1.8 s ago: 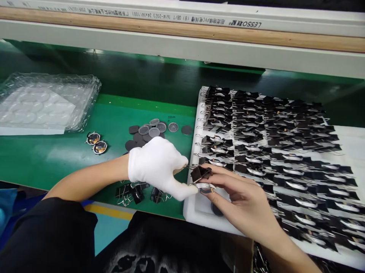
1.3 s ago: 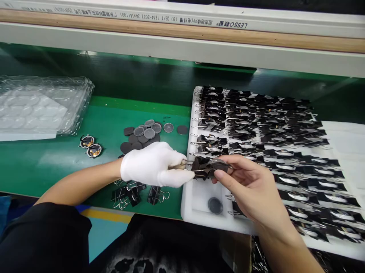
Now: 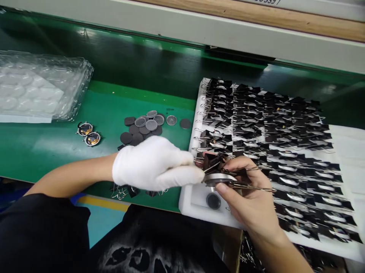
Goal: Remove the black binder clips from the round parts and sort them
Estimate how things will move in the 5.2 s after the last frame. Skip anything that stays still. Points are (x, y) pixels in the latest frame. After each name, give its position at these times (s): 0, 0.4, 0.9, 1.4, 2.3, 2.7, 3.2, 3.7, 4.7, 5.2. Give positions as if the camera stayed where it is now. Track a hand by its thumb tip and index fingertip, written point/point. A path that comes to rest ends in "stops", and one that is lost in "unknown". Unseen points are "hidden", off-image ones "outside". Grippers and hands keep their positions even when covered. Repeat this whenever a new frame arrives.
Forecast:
round silver watch case with dark covers: (219, 179) (218, 183) (235, 162) (172, 111) (156, 108) (145, 108) (143, 109) (143, 110) (218, 191) (218, 185)
black binder clip: (211, 163) (207, 167) (192, 140) (134, 106) (139, 111) (139, 112) (140, 112) (140, 112) (206, 187) (206, 180)
black binder clip: (240, 178) (239, 180) (253, 158) (187, 110) (169, 109) (159, 109) (159, 112) (158, 112) (224, 187) (224, 187)
left hand: (200, 175)/(177, 174) (200, 183)/(171, 174) (182, 149)/(161, 148) (133, 102)/(114, 111) (127, 84)/(125, 89) (124, 85)/(122, 89) (124, 86)/(123, 89) (124, 86)/(124, 90) (205, 192)/(193, 176) (200, 180)/(190, 175)
right hand: (213, 181)/(223, 172) (214, 185)/(223, 175) (237, 161)/(239, 150) (171, 103)/(178, 99) (163, 113)/(157, 105) (151, 112)/(147, 105) (147, 115)/(144, 106) (147, 115)/(145, 106) (227, 245)/(208, 225) (212, 222)/(198, 200)

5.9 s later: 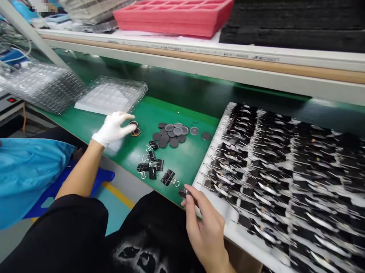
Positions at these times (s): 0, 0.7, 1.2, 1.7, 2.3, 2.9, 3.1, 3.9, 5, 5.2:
dark round cover disc: (184, 193) (191, 178) (191, 176) (199, 166) (202, 175) (202, 167) (194, 179) (190, 170) (223, 152) (225, 146)
round silver watch case with orange interior: (136, 132) (151, 132) (156, 125) (193, 168) (201, 168) (201, 168) (194, 178) (189, 169) (220, 149) (222, 144)
black binder clip: (153, 145) (153, 145) (153, 145) (153, 145) (153, 145) (153, 145) (156, 145) (172, 144) (202, 147) (199, 139)
left hand: (134, 125)/(134, 116) (150, 135)/(152, 126) (155, 128)/(156, 129) (184, 163)/(179, 167) (188, 167)/(188, 170) (200, 171)/(197, 167) (183, 154)/(173, 152) (166, 141)/(150, 147) (192, 154)/(172, 144) (191, 140)/(169, 135)
right hand: (191, 200)/(186, 188) (195, 182)/(191, 172) (193, 181)/(190, 170) (200, 182)/(199, 164) (204, 178)/(207, 172) (203, 171)/(205, 163) (196, 181)/(195, 175) (191, 171)/(189, 165) (217, 149)/(216, 144) (222, 141)/(221, 140)

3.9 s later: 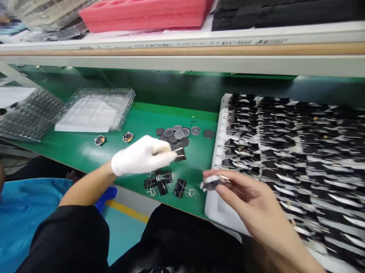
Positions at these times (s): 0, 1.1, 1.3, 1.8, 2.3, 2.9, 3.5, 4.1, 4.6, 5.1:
dark round cover disc: (211, 183) (242, 153) (242, 146) (197, 113) (185, 118) (182, 117) (172, 121) (170, 121) (170, 120) (168, 122)
round silver watch case with orange interior: (211, 183) (242, 153) (241, 146) (196, 113) (185, 118) (181, 118) (172, 121) (170, 121) (170, 120) (167, 122)
black binder clip: (180, 154) (217, 152) (210, 143) (164, 122) (167, 125) (165, 126) (167, 126) (163, 123) (167, 124) (164, 123)
black binder clip: (157, 169) (157, 169) (157, 169) (157, 169) (157, 169) (157, 169) (157, 169) (157, 169) (157, 169) (146, 167)
left hand: (174, 153)/(157, 162) (208, 162)/(182, 156) (203, 147)/(176, 145) (165, 112)/(150, 121) (167, 98)/(162, 104) (166, 103)/(163, 108) (167, 106)/(166, 105) (106, 111)/(119, 104) (162, 100)/(163, 102) (159, 112)/(155, 124)
right hand: (214, 184)/(209, 177) (238, 153)/(234, 147) (241, 144)/(237, 141) (194, 117)/(193, 108) (184, 126)/(183, 118) (181, 124)/(177, 117) (172, 127)/(169, 120) (169, 127)/(166, 120) (168, 125)/(166, 115) (149, 166)/(151, 168)

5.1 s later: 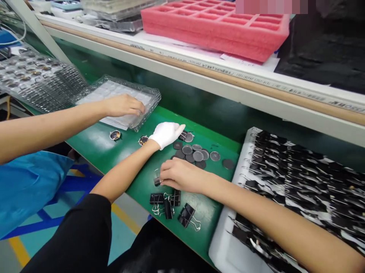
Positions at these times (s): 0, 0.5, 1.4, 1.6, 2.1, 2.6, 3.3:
dark round cover disc: (189, 137) (185, 133) (188, 135) (190, 135) (190, 132) (248, 206) (266, 268)
round silver watch case with orange interior: (189, 137) (185, 133) (189, 136) (190, 136) (190, 133) (248, 206) (265, 270)
black binder clip: (182, 136) (179, 132) (182, 134) (183, 134) (184, 130) (229, 197) (247, 256)
black binder clip: (158, 180) (194, 135) (196, 138) (197, 138) (197, 134) (266, 217) outside
left hand: (184, 125)/(175, 134) (181, 135)/(178, 127) (181, 139)/(179, 132) (183, 139)/(181, 132) (185, 136)/(184, 128) (230, 209)/(227, 196) (248, 262)/(236, 238)
right hand: (163, 181)/(164, 184) (195, 132)/(200, 138) (199, 117)/(198, 120) (201, 117)/(199, 120) (200, 109)/(199, 115) (264, 226)/(262, 210) outside

